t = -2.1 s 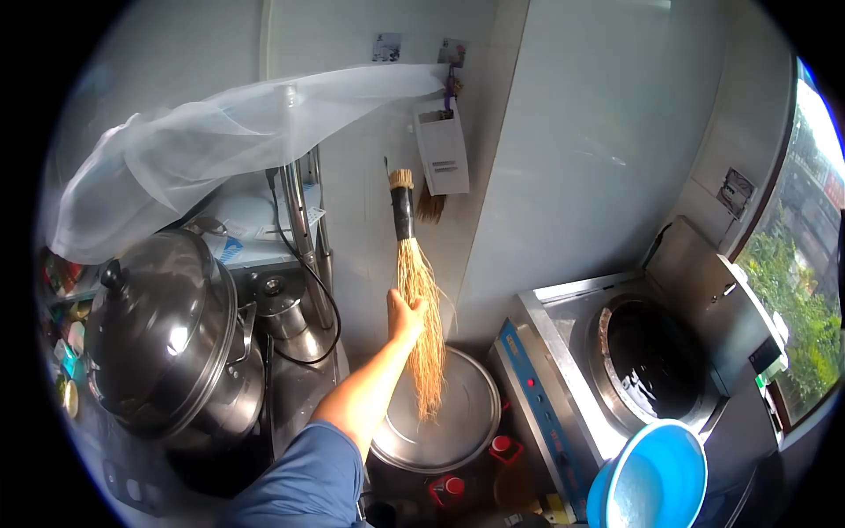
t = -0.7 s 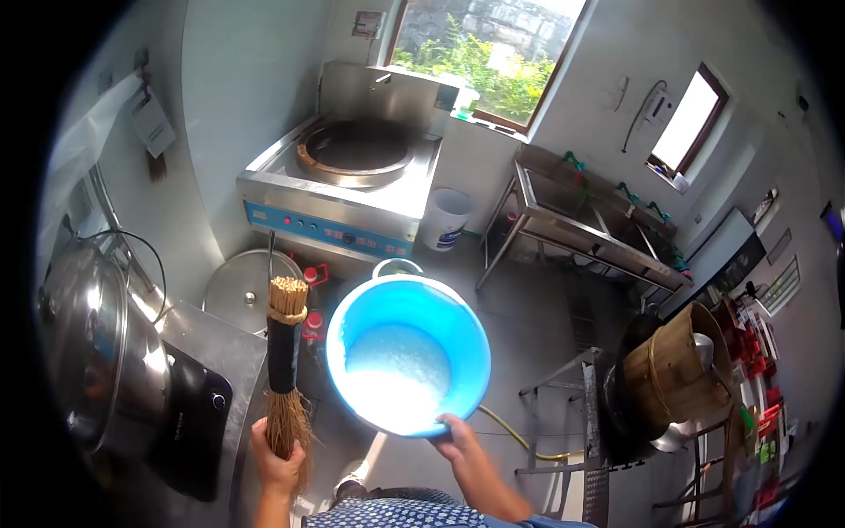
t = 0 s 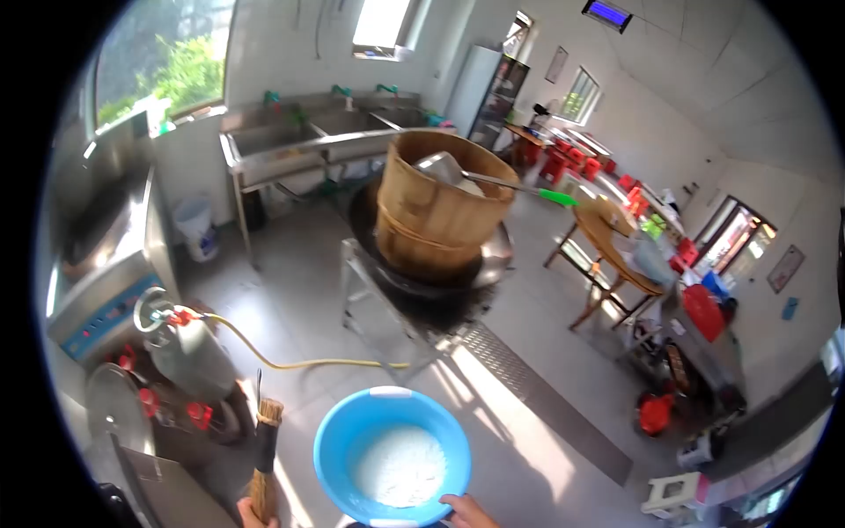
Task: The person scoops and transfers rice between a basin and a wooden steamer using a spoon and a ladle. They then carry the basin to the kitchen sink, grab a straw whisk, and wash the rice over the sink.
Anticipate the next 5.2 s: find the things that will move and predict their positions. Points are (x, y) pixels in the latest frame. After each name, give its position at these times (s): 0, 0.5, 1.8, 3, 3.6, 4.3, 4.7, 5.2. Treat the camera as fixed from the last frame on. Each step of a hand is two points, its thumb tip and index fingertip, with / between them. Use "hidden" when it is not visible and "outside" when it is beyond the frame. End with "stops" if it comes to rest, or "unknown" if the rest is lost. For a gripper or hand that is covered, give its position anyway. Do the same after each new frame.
straw whisk with black-wrapped handle: (263, 473) (414, 472) (578, 272) hidden (453, 146) (422, 114) (431, 111) (432, 101)
blue plastic basin with rice: (392, 458) (530, 449) (624, 345) hidden (445, 125) (404, 113) (411, 103) (414, 96)
left hand: (271, 518)/(254, 502) (403, 505)/(395, 491) (580, 290)/(577, 279) unknown
right hand: (443, 498)/(440, 490) (548, 494)/(540, 487) (622, 375)/(625, 369) unknown

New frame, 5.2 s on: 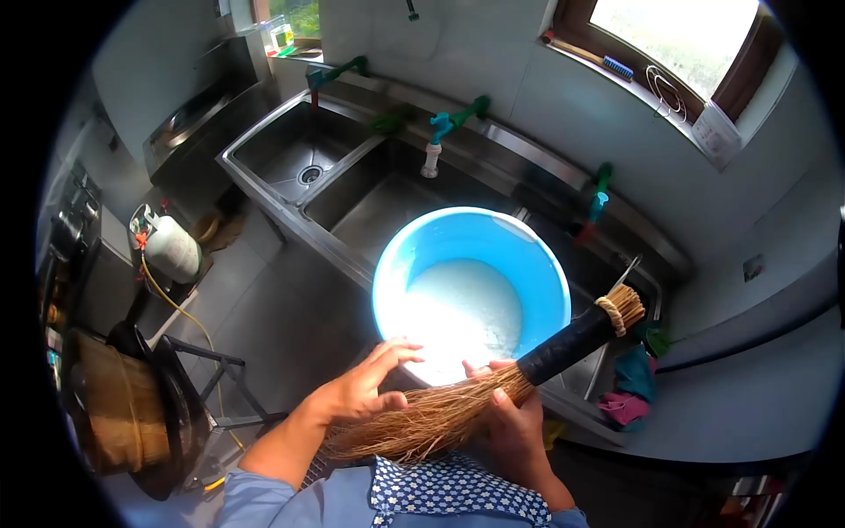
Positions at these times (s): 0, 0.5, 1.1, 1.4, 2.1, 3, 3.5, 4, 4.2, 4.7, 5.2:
straw whisk with black-wrapped handle: (491, 388) (728, 253) (470, 174) (578, 246) (630, 308) (579, 313) (504, 401) (453, 324) (409, 303) (431, 332) (443, 310)
blue plastic basin with rice: (470, 300) (471, 302) (466, 301) (468, 300) (469, 302) (409, 284) (380, 268) (330, 235) (320, 220) (327, 225) (318, 243)
left hand: (413, 398)/(413, 355) (399, 317)/(376, 297) (400, 320)/(391, 294) (371, 308)/(388, 298) (374, 298)/(383, 288) (336, 324)/(321, 280) (319, 310)/(297, 270) (282, 283)/(265, 246) (277, 271)/(261, 234) (281, 274)/(265, 237) (283, 294)/(263, 262)
right hand: (496, 394)/(499, 362) (750, 221)/(771, 202) (432, 179)/(463, 161) (529, 241)/(571, 204) (611, 295)/(643, 269) (622, 315)/(623, 301) (501, 425)/(523, 380) (459, 369)/(477, 318) (432, 341)/(427, 298) (449, 384)/(444, 323) (463, 376)/(479, 310)

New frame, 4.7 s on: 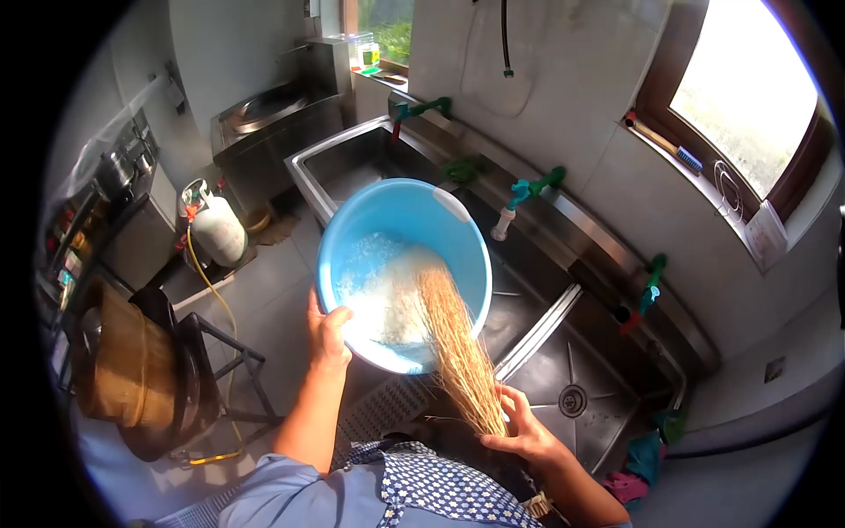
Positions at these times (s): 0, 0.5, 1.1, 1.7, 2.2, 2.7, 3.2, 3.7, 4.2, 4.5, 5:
straw whisk with black-wrapped handle: (479, 396) (496, 379) (461, 306) (450, 308) (452, 309) (456, 314) (455, 311) (452, 313) (452, 315) (446, 316) (447, 301)
blue plastic basin with rice: (404, 276) (393, 292) (347, 247) (369, 238) (381, 234) (407, 230) (404, 228) (395, 228) (403, 233) (406, 229) (423, 204)
left hand: (348, 311)/(338, 271) (348, 332)/(332, 295) (319, 295)/(296, 262) (350, 280)/(320, 245) (375, 274)/(339, 234) (399, 271)/(373, 231) (395, 262)/(371, 218) (392, 264)/(370, 219) (404, 274)/(385, 227) (408, 271)/(392, 225) (414, 253)/(395, 202)
right hand: (486, 445)/(492, 389) (500, 441)/(528, 385) (457, 322)/(474, 295) (447, 325)/(449, 310) (452, 322)/(452, 308) (456, 325)/(457, 310) (457, 322)/(453, 314) (454, 319)/(452, 314) (448, 315)/(452, 315) (443, 315)/(445, 315) (442, 301)/(443, 299)

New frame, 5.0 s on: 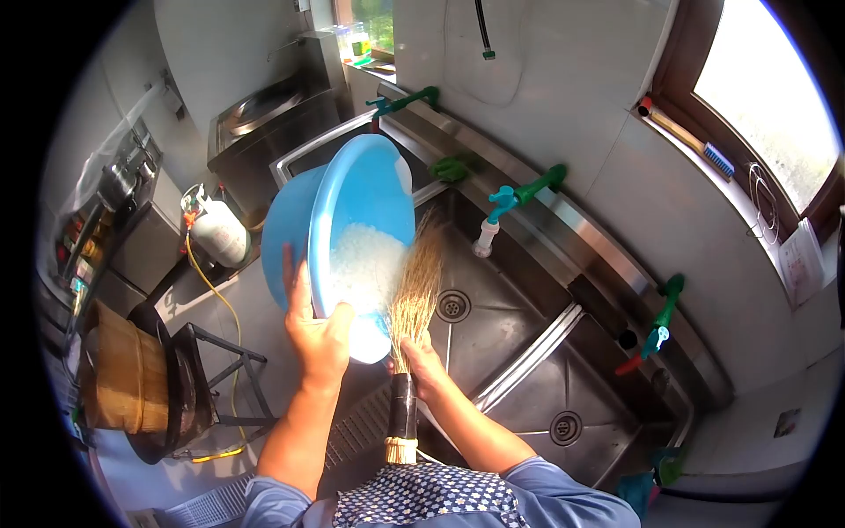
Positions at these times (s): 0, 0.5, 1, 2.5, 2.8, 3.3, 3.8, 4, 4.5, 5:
blue plastic basin with rice: (343, 246) (345, 243) (347, 240) (329, 237) (329, 237) (338, 233) (340, 233) (339, 233) (334, 235) (332, 235)
right hand: (401, 337)/(404, 332) (399, 338)/(406, 332) (395, 333)/(403, 328) (385, 334)/(394, 326) stops

